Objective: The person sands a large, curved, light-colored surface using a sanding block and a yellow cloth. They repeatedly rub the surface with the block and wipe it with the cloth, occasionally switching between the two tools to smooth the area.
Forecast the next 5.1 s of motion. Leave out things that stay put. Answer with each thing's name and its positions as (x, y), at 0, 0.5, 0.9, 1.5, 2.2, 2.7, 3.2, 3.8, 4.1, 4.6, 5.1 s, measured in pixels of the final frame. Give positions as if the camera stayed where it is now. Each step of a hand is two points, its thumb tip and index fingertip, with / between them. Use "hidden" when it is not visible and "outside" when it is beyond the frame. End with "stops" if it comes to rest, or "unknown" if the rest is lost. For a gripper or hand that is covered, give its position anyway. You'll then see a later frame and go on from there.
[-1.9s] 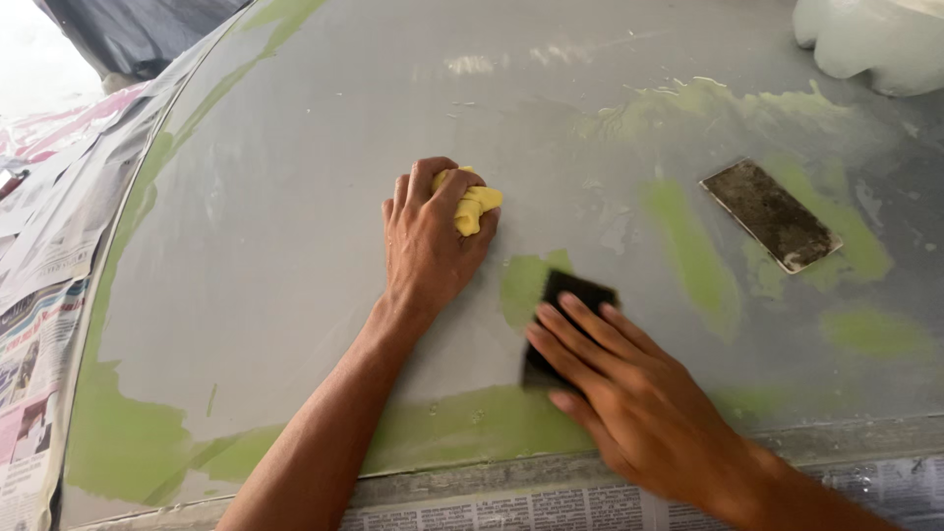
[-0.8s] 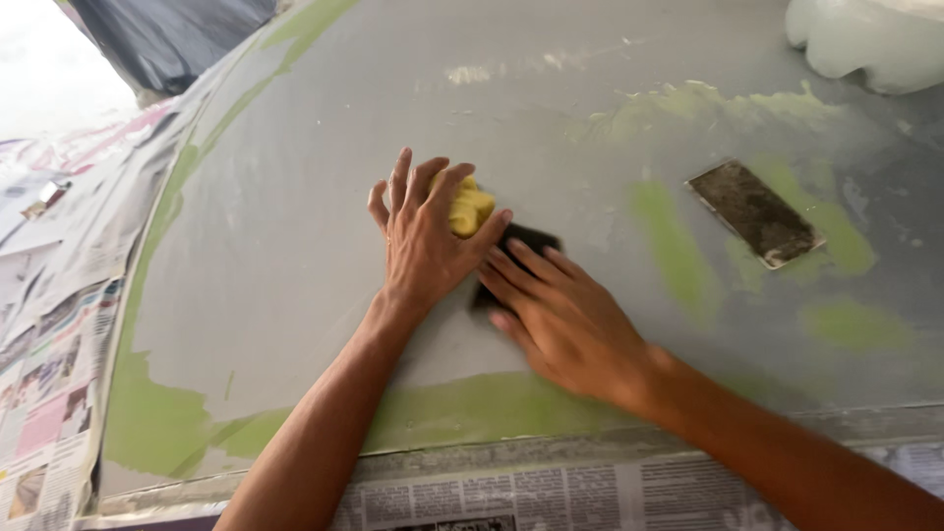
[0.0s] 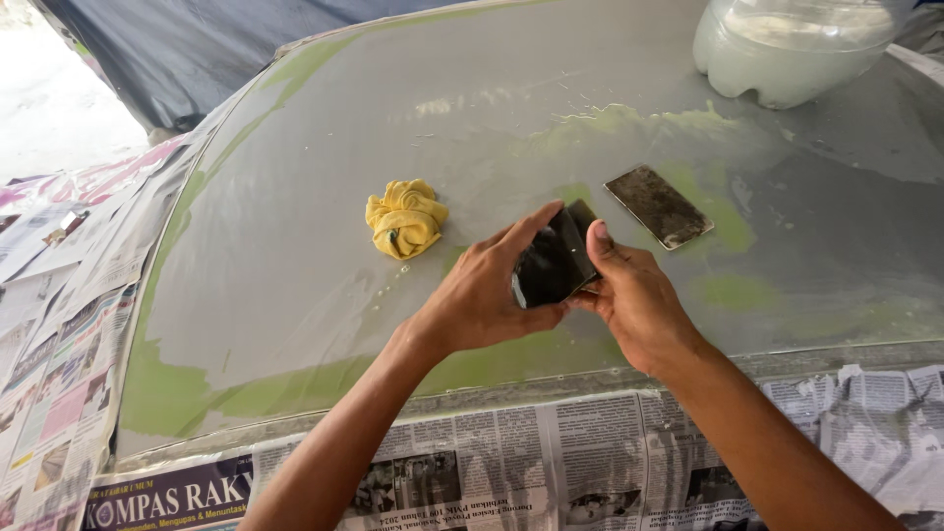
yellow cloth: (406, 218) (406, 218) (406, 218) (406, 218) (424, 180) (574, 165) (572, 164) (662, 142) (665, 139) (656, 143) (649, 149)
dark olive sandpaper sheet: (556, 257) (559, 261) (535, 280) (456, 301) (450, 308) (490, 341) (462, 232) (480, 288) (465, 315) (468, 242) (475, 299)
left hand: (566, 316)/(558, 193) (536, 278)/(524, 223) (475, 271)/(494, 261) (441, 336)/(461, 259) (472, 352)/(459, 265) (515, 366)/(492, 301) (499, 251)/(469, 208) (502, 309)/(479, 255) (497, 324)/(469, 263) (503, 261)/(471, 215) (505, 314)/(476, 254)
right hand: (602, 226)/(557, 251) (522, 322)/(530, 271) (556, 299)/(550, 287) (468, 248)/(489, 243) (420, 220)/(415, 192) (551, 174)/(558, 153) (555, 177)/(560, 158) (642, 155)/(653, 143) (644, 152)/(655, 140) (635, 162)/(646, 150) (622, 167)/(637, 157)

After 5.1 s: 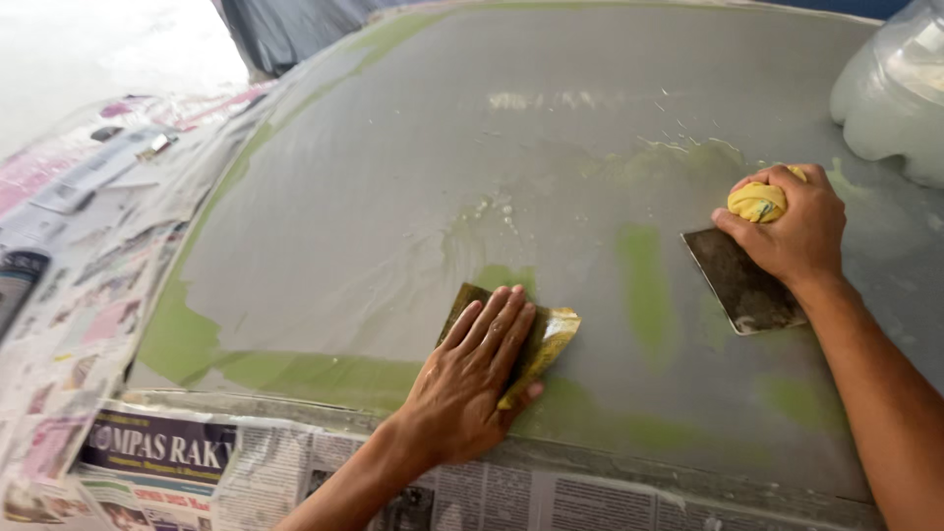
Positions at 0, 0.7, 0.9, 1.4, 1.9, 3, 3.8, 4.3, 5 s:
yellow cloth: (760, 199) (759, 197) (756, 202) (754, 198) (743, 209) (749, 199) (837, 225) stops
dark olive sandpaper sheet: (509, 339) (507, 340) (510, 287) (527, 328) (542, 298) (513, 344) (523, 453) (527, 444) (509, 448)
flat rectangular sanding block: (745, 277) (745, 277) (745, 277) (745, 277) (745, 277) (745, 277) (741, 304) (624, 400) outside
left hand: (539, 365)/(522, 288) (530, 374)/(517, 295) (549, 315)/(525, 247) (552, 357)/(543, 282) (583, 326)/(559, 259) (547, 373)/(527, 295) outside/(543, 423) (519, 484)/(449, 346) (505, 459)/(513, 351)
right hand: (720, 214)/(741, 206) (727, 215)/(742, 205) (723, 216)/(740, 207) (732, 215)/(745, 204) (715, 223)/(732, 211) (720, 215)/(736, 196) (700, 319)/(770, 265) (635, 404)/(670, 289) (564, 513)/(563, 398)

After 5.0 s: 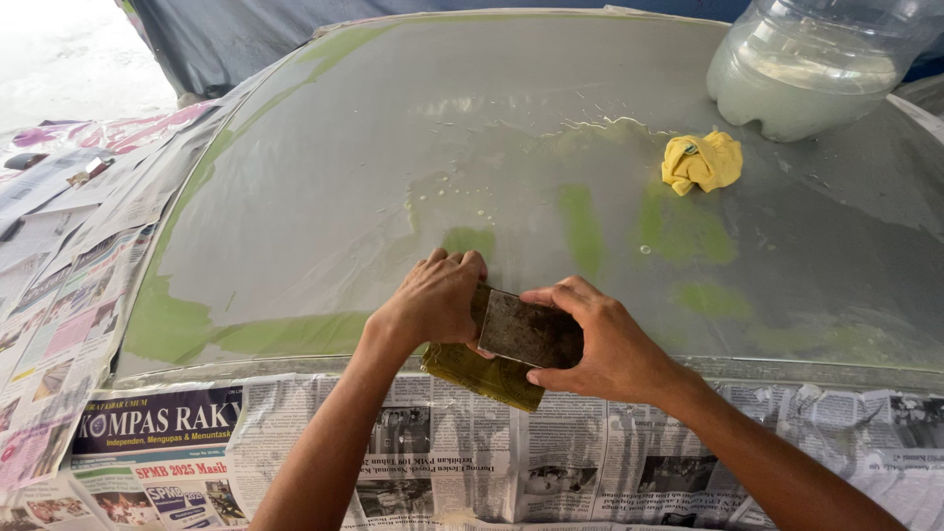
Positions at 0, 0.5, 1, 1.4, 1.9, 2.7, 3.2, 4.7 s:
dark olive sandpaper sheet: (484, 354) (485, 344) (495, 339) (501, 336) (542, 267) (535, 331) (554, 310) (535, 269)
flat rectangular sanding block: (529, 330) (535, 342) (559, 328) (586, 319) (636, 275) (565, 335) (565, 315) (535, 269)
left hand: (481, 361)/(480, 280) (484, 345)/(487, 293) (485, 356)/(465, 279) (488, 390)/(501, 366) (503, 301)/(534, 290) (550, 396)/(530, 307) (557, 352)/(575, 315) (446, 177)/(427, 160)
right hand: (532, 381)/(524, 298) (529, 389)/(532, 319) (549, 371)/(562, 310) (578, 358)/(587, 303) (625, 294)/(639, 260) (545, 381)/(581, 327) (547, 362)/(586, 302) (529, 309)/(526, 258)

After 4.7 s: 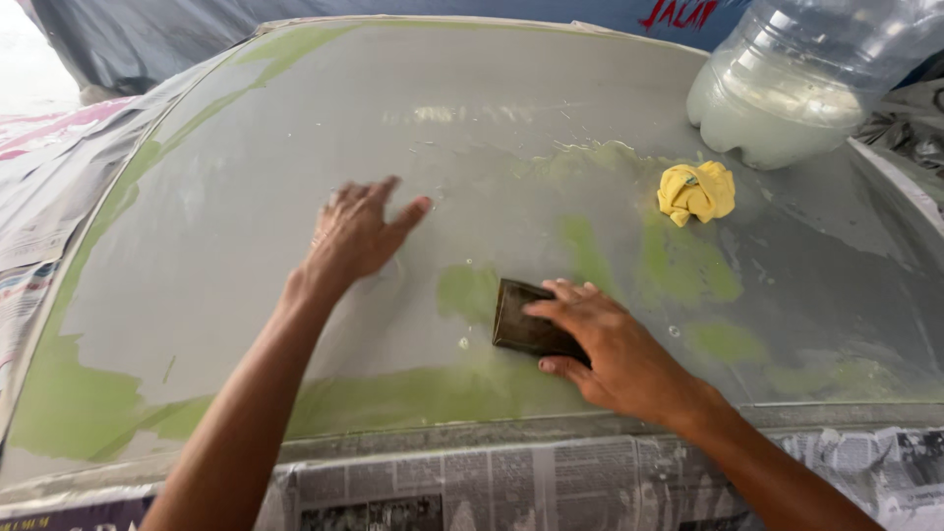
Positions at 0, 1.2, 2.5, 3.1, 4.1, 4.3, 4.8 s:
dark olive sandpaper sheet: (543, 322) (481, 267) (490, 261) (496, 249) (501, 237) (533, 330) (487, 271)
flat rectangular sanding block: (543, 322) (481, 267) (490, 261) (496, 249) (501, 237) (533, 330) (487, 271)
left hand: (426, 206)/(393, 179) (416, 215)/(382, 175) (416, 222)/(393, 178) stops
right hand: (537, 369)/(532, 308) (477, 304)/(463, 261) (483, 295)/(467, 255) (483, 278)/(474, 239) (470, 265)/(472, 230) (508, 358)/(496, 306) (462, 305)/(454, 262)

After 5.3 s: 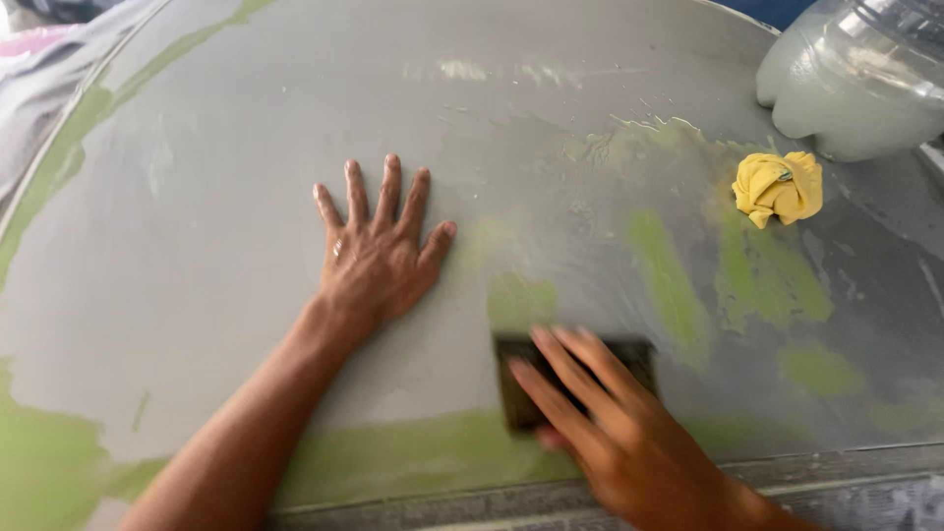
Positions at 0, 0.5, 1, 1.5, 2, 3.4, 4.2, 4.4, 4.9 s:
dark olive sandpaper sheet: (575, 382) (528, 320) (549, 362) (531, 363) (543, 334) (621, 360) (536, 295) (549, 383) (534, 305)
flat rectangular sanding block: (575, 382) (528, 320) (549, 362) (531, 363) (543, 334) (621, 360) (536, 295) (549, 383) (534, 305)
left hand: (451, 231)/(419, 174) (445, 230)/(412, 177) (441, 228)/(415, 178) (433, 220)/(409, 178) (433, 221)/(416, 179) (434, 224)/(405, 179) (440, 231)/(412, 186) stops
right hand: (539, 437)/(522, 366) (489, 363)/(481, 307) (517, 410)/(500, 344) (491, 420)/(479, 354) (513, 395)/(501, 330) (572, 377)/(562, 320) (493, 336)/(495, 284) (493, 404)/(487, 338) (495, 356)/(488, 300)

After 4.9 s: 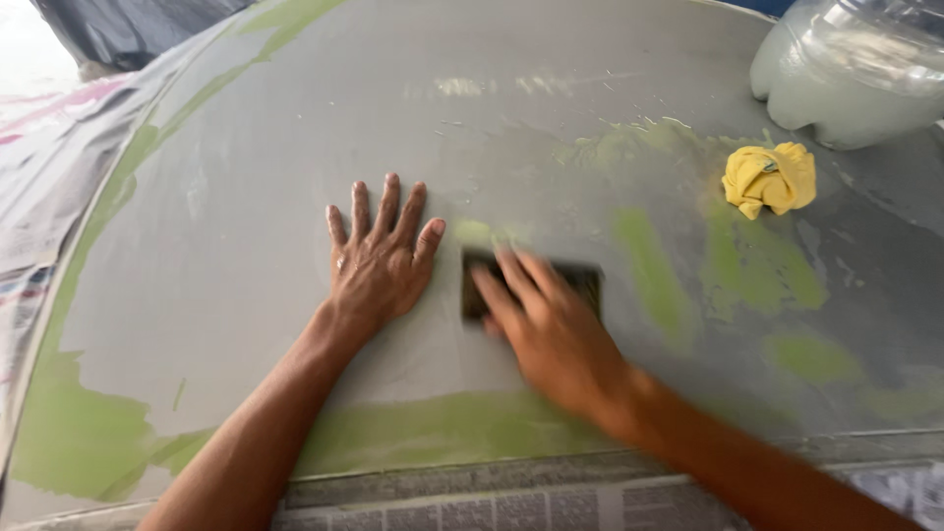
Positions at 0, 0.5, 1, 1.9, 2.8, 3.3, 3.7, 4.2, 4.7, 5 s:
dark olive sandpaper sheet: (531, 291) (560, 324) (589, 294) (533, 263) (535, 292) (585, 341) (597, 354) (587, 287) (552, 293) (651, 333)
flat rectangular sanding block: (531, 291) (560, 324) (589, 294) (533, 263) (535, 292) (585, 341) (597, 354) (587, 287) (552, 293) (651, 333)
right hand: (495, 339)/(487, 287) (508, 350)/(505, 295) (550, 342)/(543, 288) (490, 302)/(491, 253) (482, 329)/(485, 276) (540, 375)/(536, 318) (535, 377)/(543, 317) (534, 307)/(540, 259) (498, 321)/(503, 266) (607, 356)/(593, 313)

